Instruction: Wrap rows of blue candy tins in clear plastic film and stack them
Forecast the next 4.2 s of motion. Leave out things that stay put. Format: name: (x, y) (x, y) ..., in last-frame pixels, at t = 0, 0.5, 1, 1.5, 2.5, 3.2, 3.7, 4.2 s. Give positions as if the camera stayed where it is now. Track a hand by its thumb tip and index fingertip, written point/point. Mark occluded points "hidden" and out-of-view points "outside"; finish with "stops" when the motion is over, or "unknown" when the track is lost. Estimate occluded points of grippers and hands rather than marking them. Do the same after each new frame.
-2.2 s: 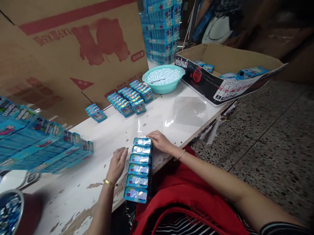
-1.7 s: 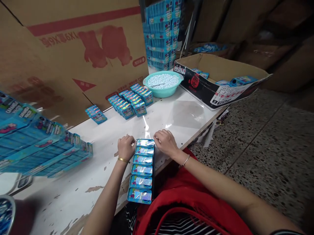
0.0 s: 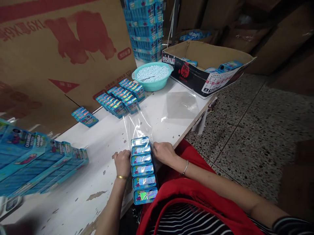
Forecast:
tray of blue candy tins: (143, 169) (143, 178) (144, 179) (139, 192) (128, 159) (136, 157) (140, 155) (142, 153)
clear plastic sleeve: (138, 133) (134, 142) (140, 157) (138, 190) (128, 159) (136, 155) (140, 154) (142, 150)
left hand: (130, 153)/(131, 158) (129, 167)/(131, 171) (133, 179)/(134, 184) unknown
right hand: (154, 147)/(156, 149) (152, 153)/(154, 154) (157, 168)/(158, 169) (162, 185)/(165, 187) (144, 143)/(148, 142) (155, 156)/(143, 136) (159, 155)/(146, 136) (158, 140)/(152, 121)

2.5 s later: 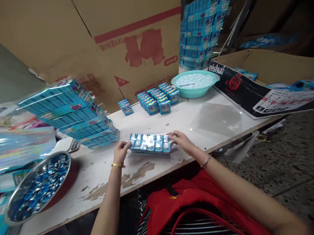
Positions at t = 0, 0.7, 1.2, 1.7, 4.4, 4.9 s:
tray of blue candy tins: (150, 143) (155, 145) (160, 145) (162, 143) (103, 141) (103, 141)
clear plastic sleeve: (150, 143) (155, 144) (160, 144) (162, 142) (103, 141) (103, 141)
shallow blue cardboard tray: hidden hidden hidden hidden (154, 137) (166, 133)
left hand: (132, 141)/(129, 144) (152, 164)/(145, 153) (153, 163)/(148, 154) unknown
right hand: (166, 136)/(170, 137) (172, 151)/(167, 131) (177, 152)/(170, 132) (180, 137)/(179, 120) (158, 139)/(161, 131) unknown

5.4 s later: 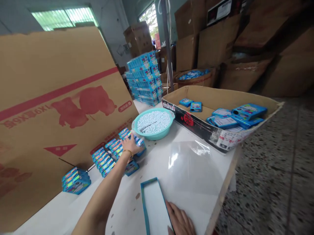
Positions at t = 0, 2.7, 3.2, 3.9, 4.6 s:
row of blue candy tins: (133, 142) hidden (141, 221) (141, 210) (139, 215)
shallow blue cardboard tray: (156, 210) (148, 223) (148, 218) (147, 209) (146, 214)
right hand: (175, 224)/(164, 200) outside/(150, 219) outside/(156, 218) outside/(155, 222) outside/(154, 223)

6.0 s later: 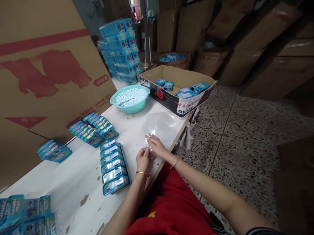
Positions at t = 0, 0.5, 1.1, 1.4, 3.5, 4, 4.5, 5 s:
row of blue candy tins: (113, 166) (113, 166) (113, 166) (113, 166) hidden (120, 221) (130, 204) (137, 204)
shallow blue cardboard tray: (119, 170) (119, 170) (119, 170) (119, 170) hidden (126, 220) (133, 206) (139, 206)
clear plastic sleeve: (158, 132) (153, 142) (151, 139) (155, 138) (135, 156) (138, 152) (138, 148) (138, 149)
left hand: (149, 147)/(148, 150) (148, 154)/(148, 157) (144, 156)/(144, 159) (147, 163)/(151, 159) unknown
right hand: (147, 140)/(145, 136) (153, 151)/(156, 154) (160, 136)/(155, 131) (150, 153)/(146, 150) (137, 177)/(133, 175) (136, 168)/(133, 170) (138, 162)/(133, 163) (139, 166)/(133, 163)

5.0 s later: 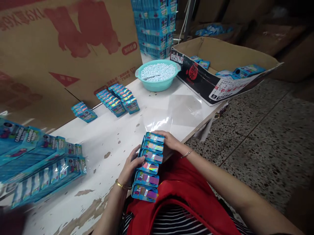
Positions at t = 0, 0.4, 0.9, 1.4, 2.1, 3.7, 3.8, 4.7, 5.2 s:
row of blue candy tins: (149, 166) (141, 162) (141, 162) (140, 161) (133, 160) (135, 174) (133, 175) (145, 142) (146, 141)
shallow blue cardboard tray: (149, 168) (144, 165) (143, 164) (141, 163) (135, 163) (136, 175) (134, 176) (147, 149) (149, 148)
clear plastic sleeve: (158, 121) (155, 119) (152, 118) (151, 116) (138, 117) (133, 172) (131, 175) (144, 142) (146, 142)
left hand: (143, 155)/(141, 144) (134, 148)/(137, 144) (139, 129)/(138, 132) (137, 131)/(136, 134) (125, 132)/(125, 136) (134, 214)/(134, 215) (141, 211)/(140, 214) (119, 153)/(129, 150) (127, 152)/(129, 147)
right hand: (156, 137)/(151, 133) (157, 135)/(148, 132) (159, 133)/(160, 136) (156, 134)/(157, 138) (145, 137)/(148, 140) (156, 195)/(162, 197) (159, 187)/(163, 189) (169, 135)/(173, 141) (170, 133)/(175, 139)

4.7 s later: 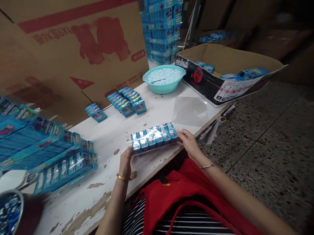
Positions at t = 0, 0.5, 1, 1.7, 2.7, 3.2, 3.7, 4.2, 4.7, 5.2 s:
row of blue candy tins: (154, 138) (155, 137) (154, 136) (53, 199) outside outside outside outside outside hidden
shallow blue cardboard tray: (155, 146) (157, 145) (155, 144) (74, 203) (43, 197) (43, 197) (43, 197) (43, 197) hidden hidden
clear plastic sleeve: (153, 138) (155, 137) (154, 136) (52, 198) outside outside outside outside outside hidden
shallow blue cardboard tray: hidden hidden hidden hidden hidden hidden (67, 165) (153, 140) (151, 135) (150, 133)
shallow blue cardboard tray: hidden hidden hidden hidden hidden hidden outside (91, 155) (104, 125) (104, 125)
left hand: (130, 147)/(138, 146) (137, 147)/(139, 143) (129, 138)/(131, 142) outside outside outside (79, 204)/(82, 197) (109, 161)/(112, 154) (140, 110)/(134, 94) (139, 106)/(134, 88)
right hand: (177, 131)/(180, 138) (178, 130)/(182, 136) (181, 118)/(179, 128) (82, 153)/(101, 154) unknown

